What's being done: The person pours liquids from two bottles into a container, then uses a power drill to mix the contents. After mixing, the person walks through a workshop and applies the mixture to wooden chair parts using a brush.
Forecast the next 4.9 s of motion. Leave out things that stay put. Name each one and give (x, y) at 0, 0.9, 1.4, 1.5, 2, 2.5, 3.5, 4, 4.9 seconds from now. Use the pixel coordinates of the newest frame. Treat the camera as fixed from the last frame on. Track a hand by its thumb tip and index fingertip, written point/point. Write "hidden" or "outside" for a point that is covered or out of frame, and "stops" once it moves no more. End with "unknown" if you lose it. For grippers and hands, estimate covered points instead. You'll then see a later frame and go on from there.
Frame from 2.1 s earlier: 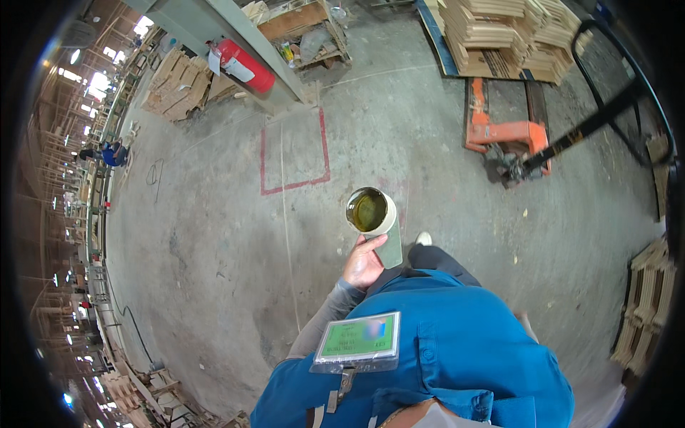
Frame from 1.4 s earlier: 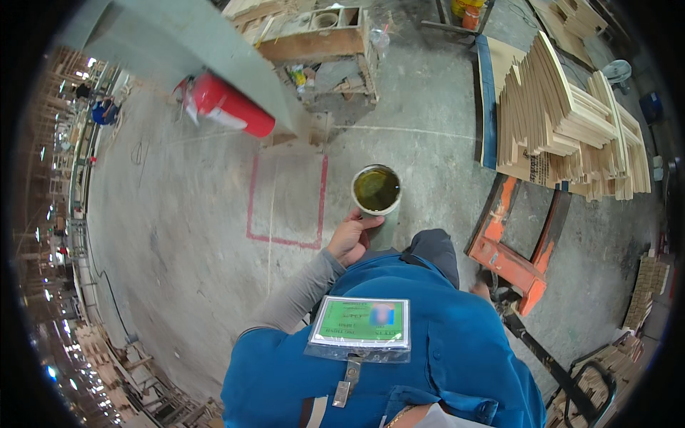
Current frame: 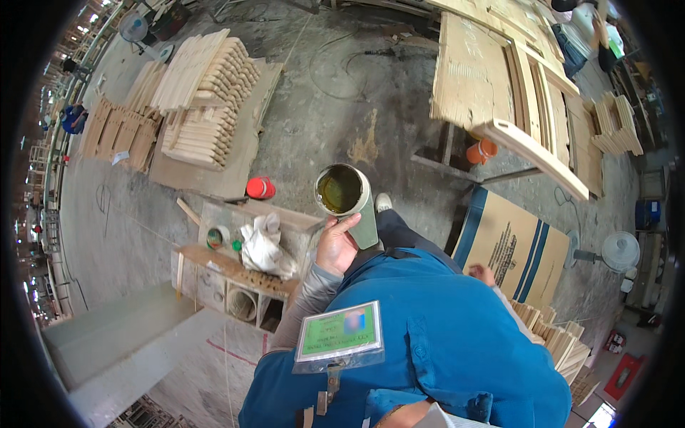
round cup with flat green handle: (345, 197) (254, 10) outside outside outside (347, 19) (362, 55) (365, 44) (365, 44)
silver pneumatic drill: (382, 52) (382, 52) (382, 52) (382, 52) (382, 52) (382, 52) (365, 55) (364, 42) (364, 42)
thin metal mixing rod: hidden hidden (394, 41) (394, 41) (394, 41) (394, 41) (394, 41) (395, 42) (379, 33)
left hand: (357, 218)/(352, 201) (260, 18)/(261, 18) outside outside outside (341, 18)/(346, 20) (354, 55)/(354, 55) (354, 37)/(354, 39) (387, 29)/(388, 32)
right hand: (466, 267)/(465, 266) (367, 76)/(367, 78) (373, 60)/(372, 65) (366, 42)/(366, 46) (353, 26)/(353, 28) (373, 52)/(384, 56) (360, 72)/(372, 75) (392, 53)/(395, 56) (371, 44)/(369, 45)

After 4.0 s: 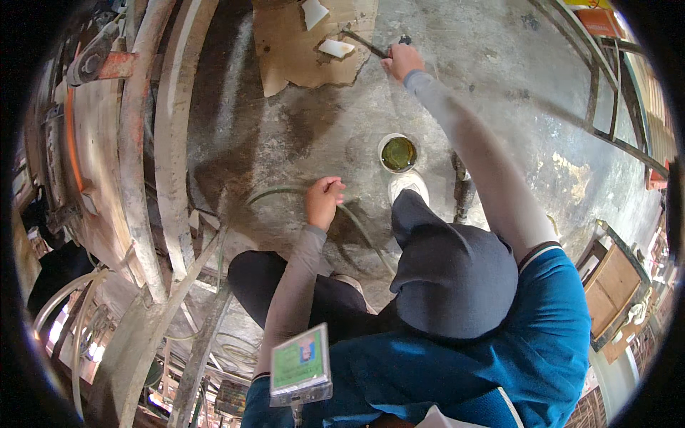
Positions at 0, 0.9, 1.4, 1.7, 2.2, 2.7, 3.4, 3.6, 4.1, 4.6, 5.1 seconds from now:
silver pneumatic drill: (461, 184) (461, 184) (461, 184) (474, 169) (481, 165) (481, 233) (451, 231) (451, 219) (435, 225) (436, 226) (430, 229)
thin metal mixing rod: (365, 44) (450, 121) (372, 160) (382, 164) (403, 163) (410, 177) (411, 179) (415, 184) (406, 184) (401, 189) (395, 191)
torn brown cardboard sheet: (312, 43) (302, 20) (289, 64) stops
left hand: (339, 180)/(340, 178) (285, 70)/(291, 67) (363, 173)/(363, 171) (358, 159)/(353, 156) (389, 168)/(385, 173) (409, 172)/(413, 174) (410, 169)/(419, 175) (361, 161)/(410, 168) (313, 165)/(380, 153) (286, 170)/(349, 146) (173, 189)/(115, 181)
right hand: (382, 59)/(391, 54) (443, 146)/(438, 150) (426, 196)/(430, 187) (456, 192)/(490, 174) (470, 187)/(497, 168) (467, 252)/(473, 232) (452, 248)/(455, 228) (453, 237)/(455, 218) (446, 238)/(450, 220) stops

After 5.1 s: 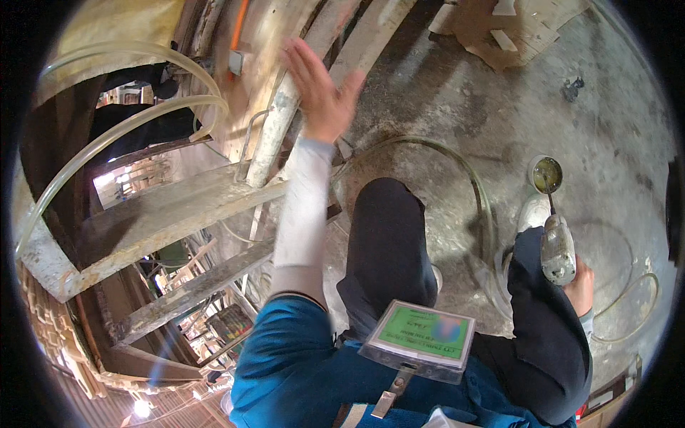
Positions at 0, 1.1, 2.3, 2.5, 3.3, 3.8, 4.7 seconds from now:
thin metal mixing rod: (550, 197) (547, 195) (543, 186) (545, 189) (547, 181) (542, 188) (550, 191)
left hand: (368, 76)/(300, 42) (385, 174)/(393, 175) (542, 192)/(548, 204) (545, 198)/(550, 206) (542, 184)/(552, 193) (536, 190)/(544, 196) (546, 193)/(553, 201)

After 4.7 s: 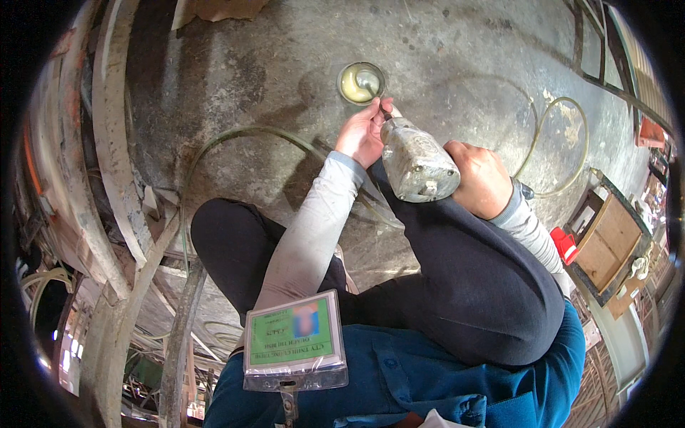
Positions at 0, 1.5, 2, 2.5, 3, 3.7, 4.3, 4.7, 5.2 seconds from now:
silver pneumatic drill: (417, 162) (413, 166) (408, 163) (405, 157) (422, 157) (417, 163) (410, 154) (421, 156) (422, 164)
right hand: (444, 177)/(452, 160) (440, 179)/(445, 163) (438, 179)/(440, 160) (436, 172)/(439, 154) (445, 177)/(449, 157) (440, 180)/(443, 161) (435, 171)/(439, 152) (440, 177)/(447, 158) (440, 184)/(446, 164)

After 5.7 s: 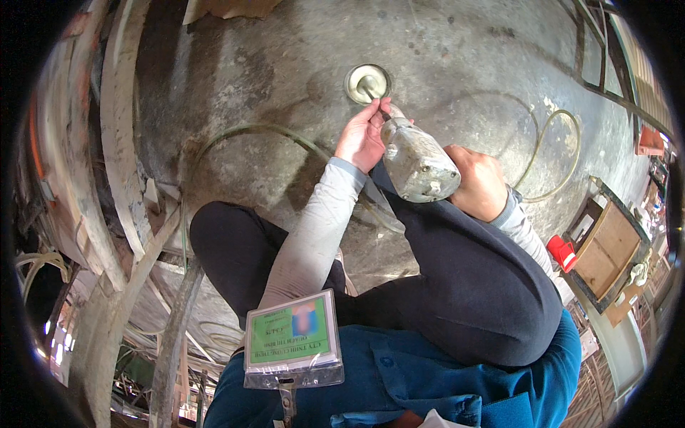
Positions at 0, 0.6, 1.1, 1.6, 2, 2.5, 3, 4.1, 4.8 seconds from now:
round cup with flat green handle: (368, 85) (368, 85) (368, 85) (368, 85) (368, 85) (368, 85) (368, 85) (361, 90) (331, 90)
silver pneumatic drill: (420, 163) (428, 159) (425, 168) (425, 168) (426, 167) (432, 164) (451, 152) (474, 91) (474, 91)
thin metal mixing rod: (371, 96) (383, 96) (378, 100) (376, 100) (379, 99) (383, 98) (365, 57) (254, 32) (254, 32)
left hand: (375, 99)/(391, 101) (384, 100)/(401, 102) (380, 105)/(397, 108) (377, 105)/(395, 107) (380, 104)/(395, 106) (385, 107)/(399, 109) (382, 76)/(400, 79) (359, 125)/(353, 118) (337, 125)/(335, 118)
right hand: (439, 180)/(444, 161) (449, 178)/(451, 159) (451, 182)/(454, 164) (451, 181)/(452, 163) (451, 181)/(451, 162) (453, 182)/(457, 163) (459, 180)/(462, 151) (406, 115)/(402, 103) (556, 202)/(535, 139)

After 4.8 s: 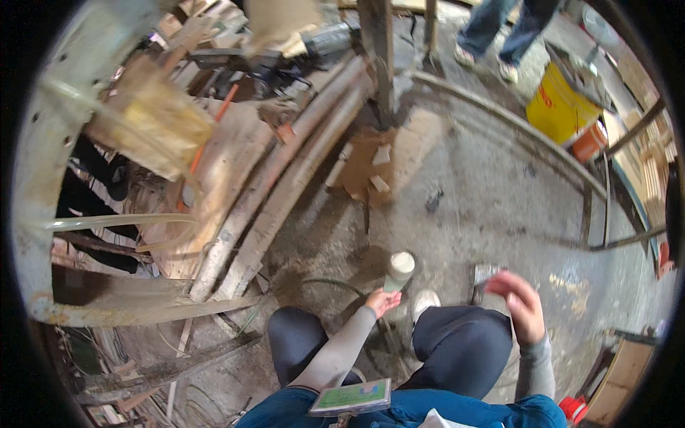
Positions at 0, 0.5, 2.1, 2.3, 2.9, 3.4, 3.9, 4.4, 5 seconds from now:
round cup with flat green handle: (399, 270) (305, 257) hidden hidden hidden hidden hidden hidden hidden
left hand: (398, 290)/(397, 287) (306, 293)/(310, 286) unknown
right hand: (495, 305)/(488, 283) (419, 258)/(421, 250) unknown

